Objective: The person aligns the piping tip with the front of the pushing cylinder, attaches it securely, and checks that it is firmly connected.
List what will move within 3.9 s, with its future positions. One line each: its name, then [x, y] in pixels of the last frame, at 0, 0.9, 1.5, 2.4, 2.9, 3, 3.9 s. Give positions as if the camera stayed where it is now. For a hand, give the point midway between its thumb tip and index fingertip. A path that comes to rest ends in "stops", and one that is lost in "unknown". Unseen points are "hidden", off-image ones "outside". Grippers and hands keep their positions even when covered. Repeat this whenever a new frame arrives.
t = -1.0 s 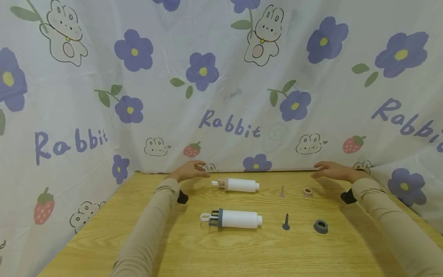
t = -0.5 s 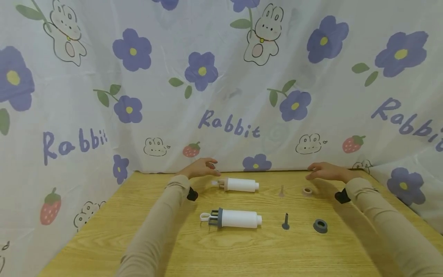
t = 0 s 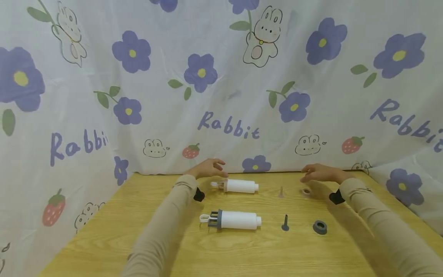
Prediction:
left hand: [221, 168] [234, 168] [239, 169] [254, 173] [265, 177] [266, 177] [279, 183]
right hand: [293, 175] [296, 175] [296, 176] [296, 182] [296, 183] stops

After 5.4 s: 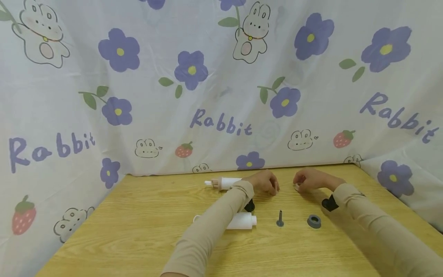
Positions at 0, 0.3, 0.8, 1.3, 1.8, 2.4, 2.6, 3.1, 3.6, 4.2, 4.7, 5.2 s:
pink piping tip: [276, 190] [277, 189] [278, 178] [281, 169] [282, 165] [280, 165] [280, 164] [281, 163] [283, 163] hidden hidden hidden
pink coupler ring: [298, 185] [296, 182] [296, 166] [294, 161] [292, 161] [286, 163] stops
left hand: [269, 191] [270, 190] [270, 181] [270, 172] [271, 168] [271, 167] [272, 168] [271, 167] [275, 164] [258, 162] [245, 163] [233, 165]
right hand: [288, 185] [287, 180] [286, 166] [284, 160] [282, 160] [277, 161] stops

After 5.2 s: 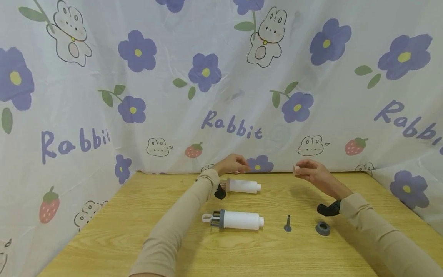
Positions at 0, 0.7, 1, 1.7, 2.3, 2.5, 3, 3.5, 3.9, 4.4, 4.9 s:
white piping cylinder with pink collar: [241, 186] [241, 186] [240, 187] [241, 181] [250, 174] [253, 175] [259, 174] stops
pink coupler ring: [296, 170] [294, 174] [293, 174] [290, 174] [283, 173] [281, 173] stops
left hand: [242, 168] [231, 176] [231, 181] [231, 180] [238, 175] [241, 174] [246, 175] [249, 174] stops
right hand: [288, 167] [286, 170] [285, 171] [283, 171] [275, 171] [274, 171] [271, 173] [273, 171] [276, 165] [272, 172] [274, 172]

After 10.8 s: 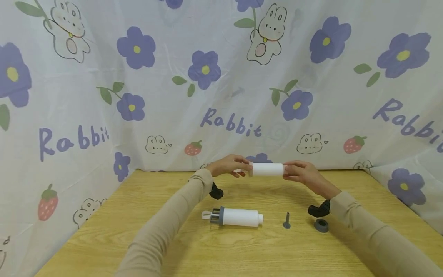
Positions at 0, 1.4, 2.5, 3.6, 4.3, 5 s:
white piping cylinder with pink collar: [265, 169] [259, 178] [251, 184] [255, 180] stops
pink coupler ring: [286, 169] [278, 180] [270, 185] stops
left hand: [245, 165] [240, 179] [234, 184] [226, 172] [228, 171] [242, 179]
right hand: [277, 166] [270, 178] [262, 183] [290, 175] [301, 184] [300, 194]

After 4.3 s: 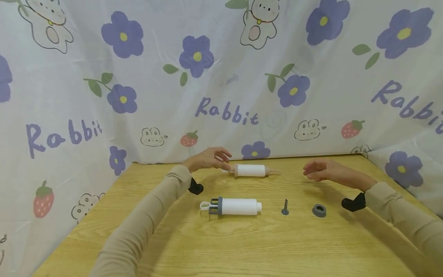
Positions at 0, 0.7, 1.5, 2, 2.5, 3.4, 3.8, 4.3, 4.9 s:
gray piping tip: [285, 209] [285, 209] [285, 209] [285, 209] [285, 209] [285, 209] [286, 208] [287, 208] [277, 178]
gray coupler ring: [319, 211] [319, 211] [319, 211] [319, 211] [319, 211] [319, 211] [319, 210] [316, 209] [302, 178]
left hand: [225, 162] [239, 170] [256, 178] [270, 184] [281, 193] [281, 205] [280, 209] [279, 208] [268, 184]
right hand: [298, 172] [298, 183] [300, 189] [302, 194] [304, 199] [307, 201] [307, 207] [305, 207] [292, 174]

